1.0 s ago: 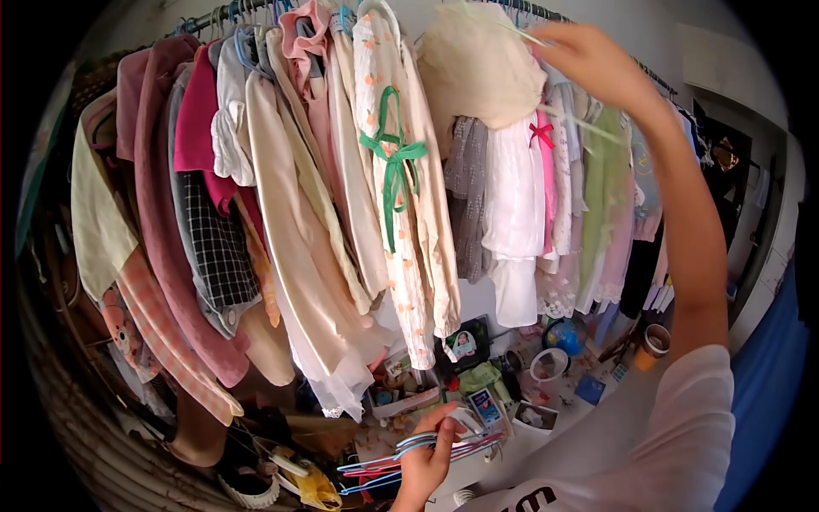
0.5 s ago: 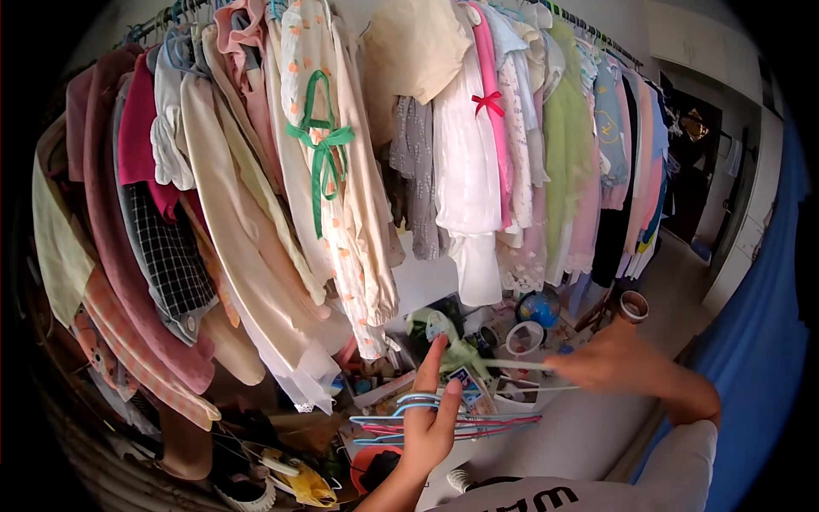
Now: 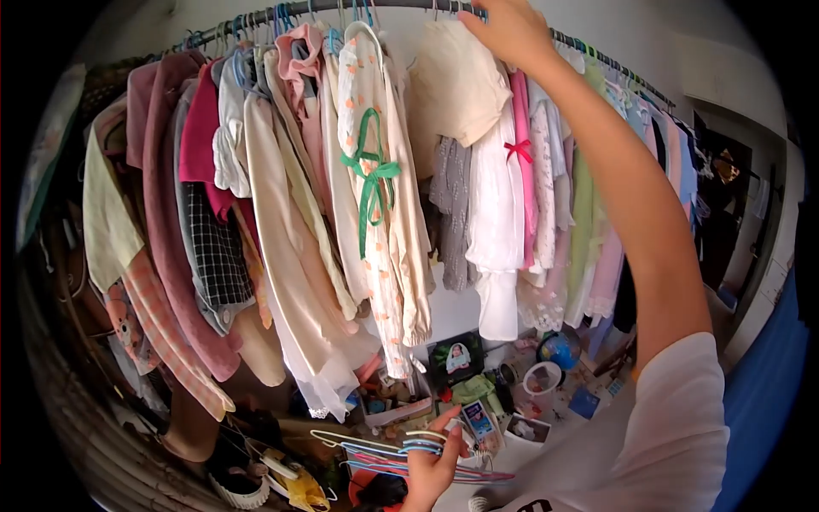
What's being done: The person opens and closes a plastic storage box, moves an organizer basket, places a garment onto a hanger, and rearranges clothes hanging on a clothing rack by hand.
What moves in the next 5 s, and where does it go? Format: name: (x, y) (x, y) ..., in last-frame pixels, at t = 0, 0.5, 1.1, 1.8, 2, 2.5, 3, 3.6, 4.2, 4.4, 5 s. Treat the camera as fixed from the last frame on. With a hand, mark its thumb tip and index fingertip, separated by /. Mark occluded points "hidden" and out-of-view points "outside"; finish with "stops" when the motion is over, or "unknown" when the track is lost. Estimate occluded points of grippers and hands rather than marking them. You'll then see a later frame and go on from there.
bunch of coloured hangers: (416, 461) (457, 434) (453, 428) (450, 433) (450, 433) (455, 433) (459, 423) (478, 413) (459, 438) (458, 438) (465, 433)
pale green hanger: (377, 443) (419, 429) (416, 420) hidden hidden hidden hidden hidden hidden hidden hidden
pale pink hanger: hidden hidden hidden hidden hidden (426, 58) (550, 186) (523, 386) hidden hidden hidden
cream short-sleeved top: (454, 83) (444, 97) (394, 84) stops
white top with red bow: (496, 198) (496, 198) (485, 171) (410, 176) (429, 170) stops
long white garment: (496, 301) (496, 301) (496, 301) (496, 301) (496, 301) (496, 301) (496, 301) (496, 301) (459, 190) (473, 282) (473, 282)
pale pink top: hidden hidden hidden hidden hidden hidden hidden hidden (509, 196) (509, 196) (507, 157)
left hand: (457, 430)/(455, 411) (480, 401)/(476, 391) (485, 396)/(484, 385) (483, 403)/(482, 394) (479, 405)/(477, 394) (492, 407)/(490, 390) (484, 397)/(460, 365) (487, 377)/(487, 364) (482, 404)/(484, 394) (482, 403)/(484, 394) (493, 400)/(494, 392)
right hand: (474, 11)/(479, 2) (423, 38)/(424, 34) (442, 51)/(440, 47) (464, 46)/(464, 39) (398, 42)/(398, 51) (395, 37)/(392, 42) (614, 199)/(601, 183) (552, 321)/(540, 309) (401, 45)/(399, 46) (468, 37)/(469, 35) (491, 47)/(491, 47)

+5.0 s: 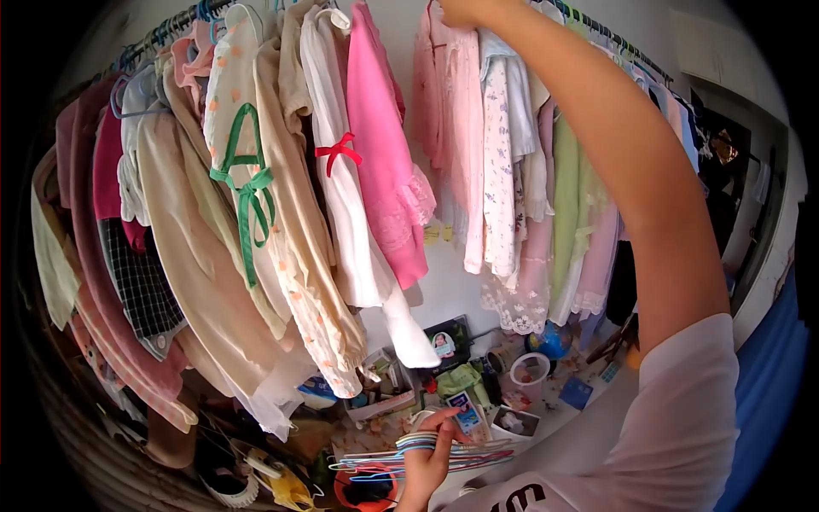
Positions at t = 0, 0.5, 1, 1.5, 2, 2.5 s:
bunch of coloured hangers: (420, 457) (422, 456) (430, 450) (437, 447) stops
pale pink top: (458, 134) (429, 170) stops
light blue short-sleeved top: (500, 61) (469, 59) (395, 40) stops
white small-floral garment: (498, 173) (490, 167) (447, 169) stops
white T-shirt: (520, 113) (520, 113) (488, 96) (453, 105) (425, 111) (425, 111)
white sleeveless garment: hidden hidden hidden (478, 216) (473, 142) (432, 243)
purple patterned vest: hidden hidden (520, 133) (520, 133) (520, 133) (499, 143)
left hand: (451, 424)/(455, 412) (452, 421)/(457, 411) (458, 417)/(463, 407) (466, 414)/(471, 405) stops
right hand: (441, 4)/(443, 5) outside outside (396, 3)/(391, 4) (435, 17)/(435, 15) (496, 13)/(492, 13)

